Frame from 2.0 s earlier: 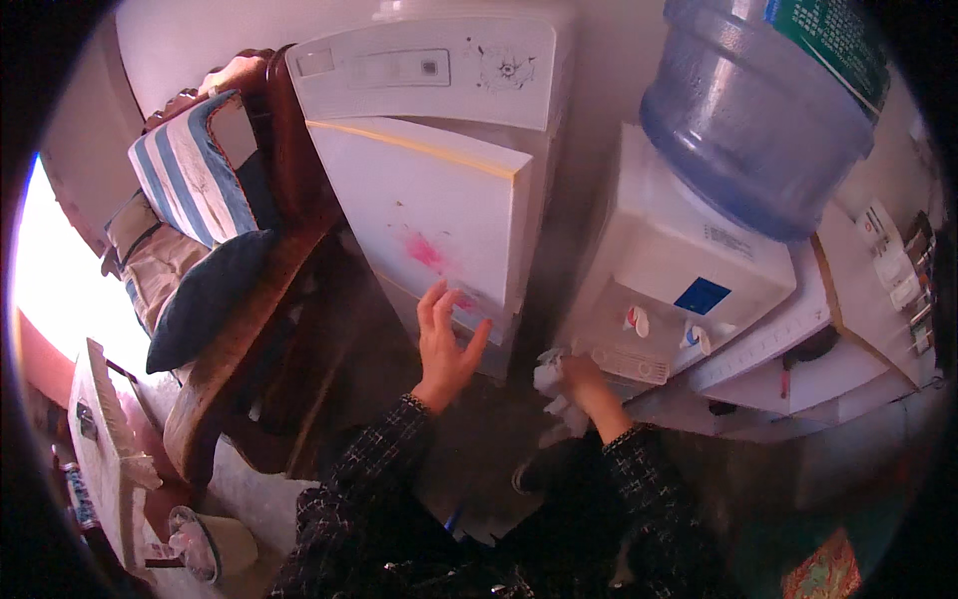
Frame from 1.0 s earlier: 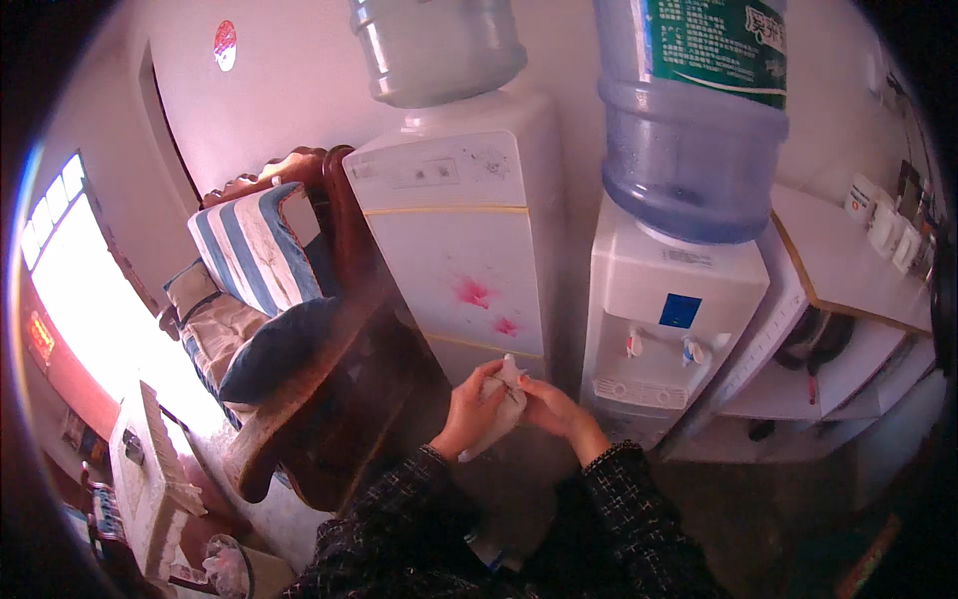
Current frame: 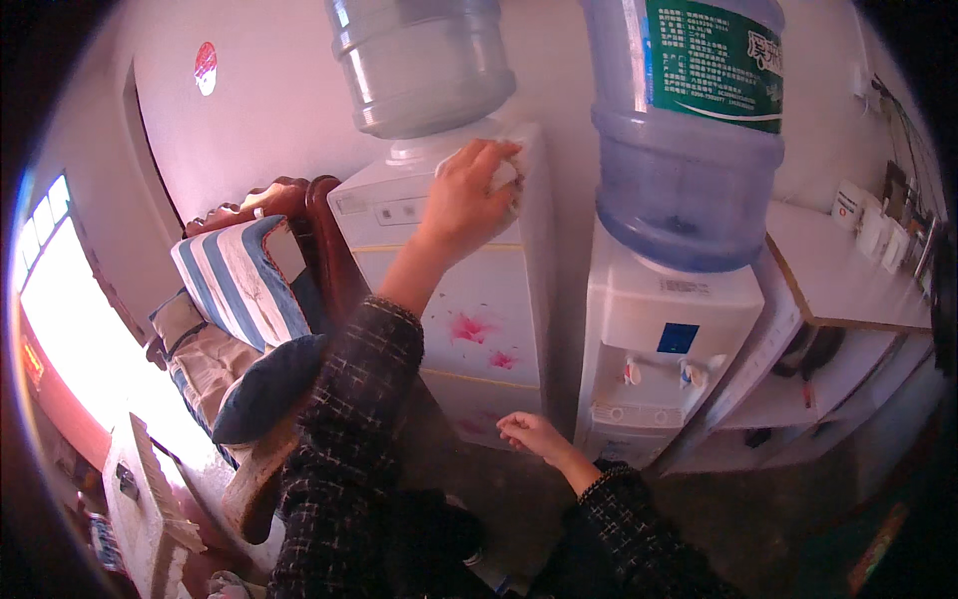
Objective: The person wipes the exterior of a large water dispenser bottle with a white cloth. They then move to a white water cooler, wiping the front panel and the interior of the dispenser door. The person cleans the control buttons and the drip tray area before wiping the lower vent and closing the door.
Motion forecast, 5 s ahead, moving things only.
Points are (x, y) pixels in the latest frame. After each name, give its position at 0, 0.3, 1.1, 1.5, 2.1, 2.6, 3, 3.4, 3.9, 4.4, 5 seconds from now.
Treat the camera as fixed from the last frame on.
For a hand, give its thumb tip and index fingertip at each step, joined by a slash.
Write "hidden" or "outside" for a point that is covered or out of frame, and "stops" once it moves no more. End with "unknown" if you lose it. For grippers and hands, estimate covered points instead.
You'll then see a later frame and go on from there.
white cloth: (503, 172) (501, 170) (530, 362) (504, 410) (420, 392) (427, 380) (441, 422) (453, 452) (429, 385) (458, 466) (484, 453)
small white dispenser cabinet door: (479, 410) (479, 410) (479, 410) (479, 410) (463, 409) (435, 428) (437, 434) (440, 424) (436, 432) (437, 429) (430, 421)
left hand: (512, 188)/(518, 151) (523, 224)/(550, 193) (535, 398)/(553, 382) (510, 423)/(517, 414) (404, 375)/(390, 374) (431, 388)/(424, 376) (445, 433)/(448, 421) (453, 466)/(455, 443) (431, 401)/(429, 380) (456, 474)/(460, 460) (476, 432)/(460, 407)
right hand: (503, 426)/(498, 427) (518, 427)/(513, 429) (541, 419)/(538, 419) (554, 407)/(558, 393) (530, 421)/(549, 404) (467, 486)/(471, 472) (460, 485)/(460, 473) (466, 481)/(468, 473) (447, 489)/(452, 481) (459, 492)/(458, 480) (483, 444)/(489, 417)

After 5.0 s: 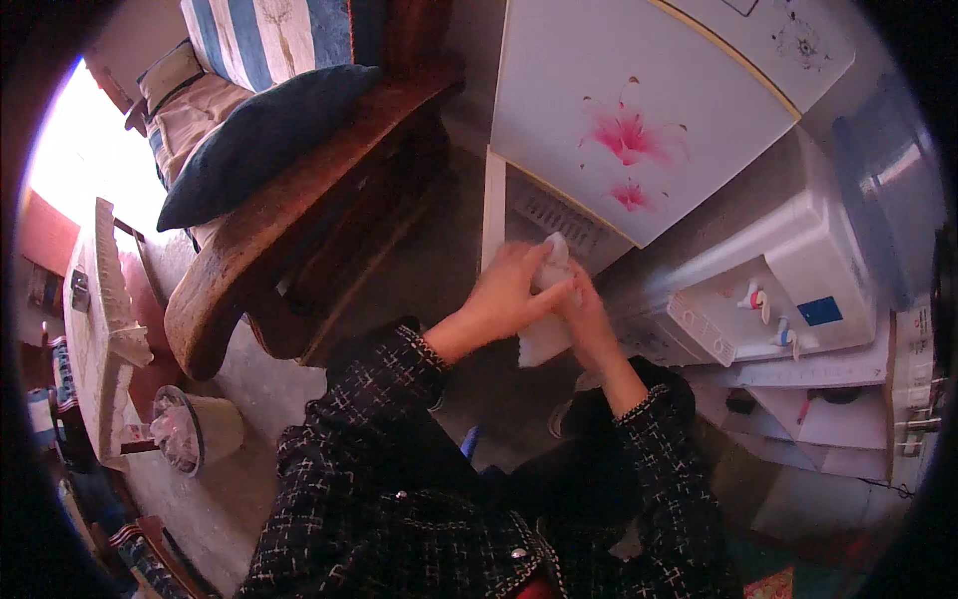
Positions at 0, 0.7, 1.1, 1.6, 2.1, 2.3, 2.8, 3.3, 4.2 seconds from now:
white cloth: (548, 299) (469, 213) (465, 309) (466, 390) (460, 369) (461, 364) (463, 350) (488, 362) (494, 348)
small white dispenser cabinet door: (493, 232) (480, 239) (482, 233) (473, 238) (482, 235) (480, 234) (486, 233) (503, 235) (497, 236)
left hand: (555, 272)/(540, 227) (483, 277)/(473, 255) (473, 242)/(458, 234) (486, 255)/(456, 239) (493, 267)/(460, 255) (490, 268)/(456, 260) (498, 266)/(468, 252) (522, 265)/(486, 251) (514, 266)/(482, 249)
right hand: (551, 288)/(562, 252) (485, 229)/(472, 210) (484, 320)/(460, 297) (475, 405)/(476, 389) (458, 368)/(461, 350) (454, 358)/(458, 343) (450, 351)/(446, 339) (495, 344)/(484, 332) (499, 343)/(485, 331)

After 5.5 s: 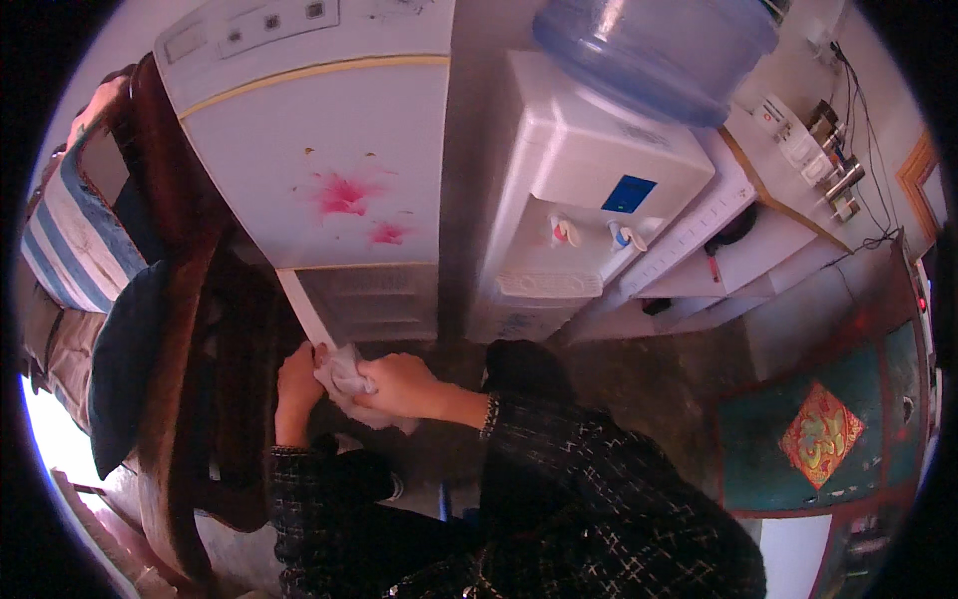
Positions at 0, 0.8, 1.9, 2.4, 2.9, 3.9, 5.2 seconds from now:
white cloth: (347, 380) (343, 352) (344, 356) (359, 367) (335, 336) (327, 339) (334, 356)
left hand: (323, 349)/(317, 355) (331, 356)/(324, 360) (329, 355)/(325, 353) (312, 340)/(324, 352) (357, 362)/(338, 312) (336, 360)/(325, 326) (338, 373)/(328, 345)
right hand: (358, 401)/(368, 383) (339, 354)/(336, 333) (345, 355)/(339, 322) (356, 369)/(349, 341) (348, 329)/(332, 333) (348, 406)/(347, 352) (363, 410)/(356, 384)

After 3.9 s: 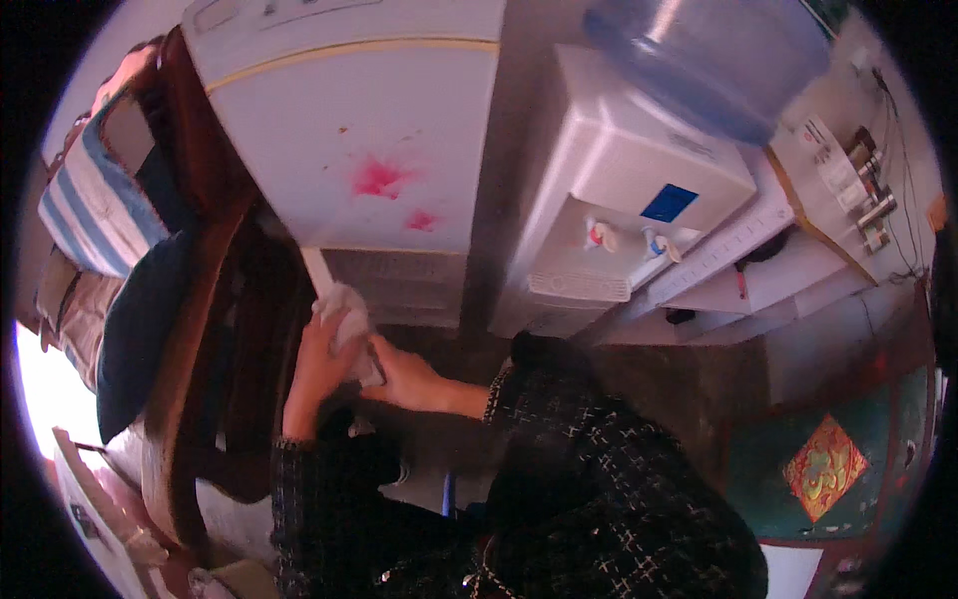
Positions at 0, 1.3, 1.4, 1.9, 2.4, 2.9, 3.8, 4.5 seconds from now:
white cloth: (347, 322) (354, 340) (358, 370) (339, 309) (336, 305) (352, 382) (330, 291) (363, 370)
small white dispenser cabinet door: (332, 302) (336, 311) (338, 316) (343, 333) (349, 329) (339, 320) (346, 332) (342, 317)
left hand: (355, 344)/(347, 309) (356, 357)/(348, 328) (363, 387)/(360, 356) (338, 322)/(328, 299) (340, 309)/(325, 291) (353, 391)/(351, 363) (328, 305)/(316, 282) (360, 385)/(358, 355)
right hand: (364, 391)/(367, 336) (378, 396)/(374, 368) (380, 394)/(373, 368) (371, 400)/(370, 375) (377, 392)/(374, 369) stops

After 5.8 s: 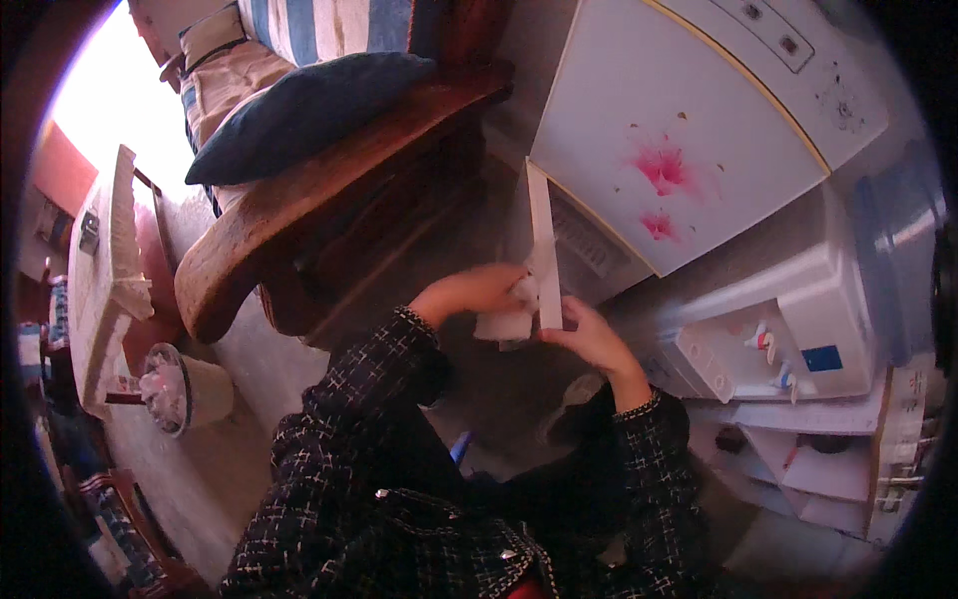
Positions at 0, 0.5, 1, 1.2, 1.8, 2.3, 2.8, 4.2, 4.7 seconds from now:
white cloth: (515, 304) (507, 200) (495, 269) (488, 324) (507, 307) (520, 256) (533, 315) (530, 334) (514, 255)
small white dispenser cabinet door: (543, 249) (519, 256) (527, 252) (529, 254) (537, 256) (540, 255) (545, 249) (539, 242) (545, 239)
left hand: (521, 303)/(527, 279) (502, 211)/(500, 196) (503, 272)/(500, 263) (505, 323)/(501, 314) (512, 301)/(510, 280) (522, 248)/(519, 238) (543, 306)/(540, 294) (540, 315)/(540, 310) (518, 244)/(518, 239)
right hand: (540, 336)/(540, 304) (517, 333)/(519, 306) (524, 336)/(528, 307) (527, 336)/(531, 305) (551, 322)/(555, 297) (559, 306)/(571, 297) (562, 306)/(582, 293) (552, 298)/(572, 287) (545, 301)/(566, 295)

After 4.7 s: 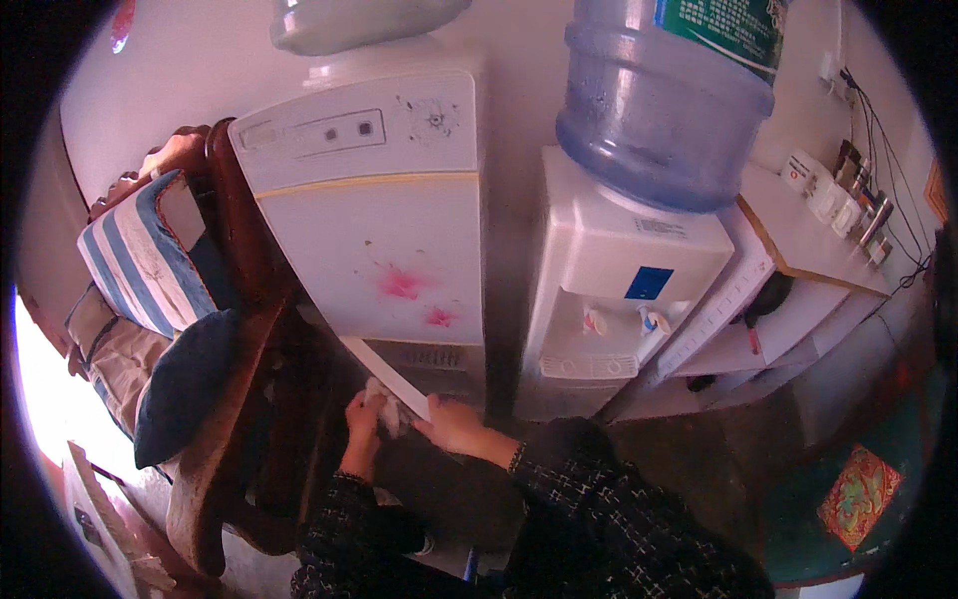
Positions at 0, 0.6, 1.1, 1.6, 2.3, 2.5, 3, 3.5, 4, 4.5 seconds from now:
white cloth: (385, 404) (441, 452) (410, 413) (403, 403) (472, 440) (423, 423) (414, 415) (403, 405) (389, 392) (355, 368)
small white dispenser cabinet door: (386, 382) (391, 385) (395, 390) (393, 394) (387, 394) (386, 398) (384, 401) (388, 391) (386, 385) (380, 396)
left hand: (380, 395)/(380, 390) (436, 430)/(442, 435) (400, 399)/(404, 399) (387, 395)/(390, 397) (458, 431)/(459, 432) (407, 416)/(410, 415) unknown
right hand: (419, 425)/(434, 408) (427, 420)/(439, 400) (430, 422)/(443, 402) (434, 435)/(444, 414) (441, 409)/(446, 386) (439, 419)/(442, 395) (431, 429)/(439, 406) (437, 413)/(449, 396) (421, 417)/(438, 397) (395, 444)/(417, 420)

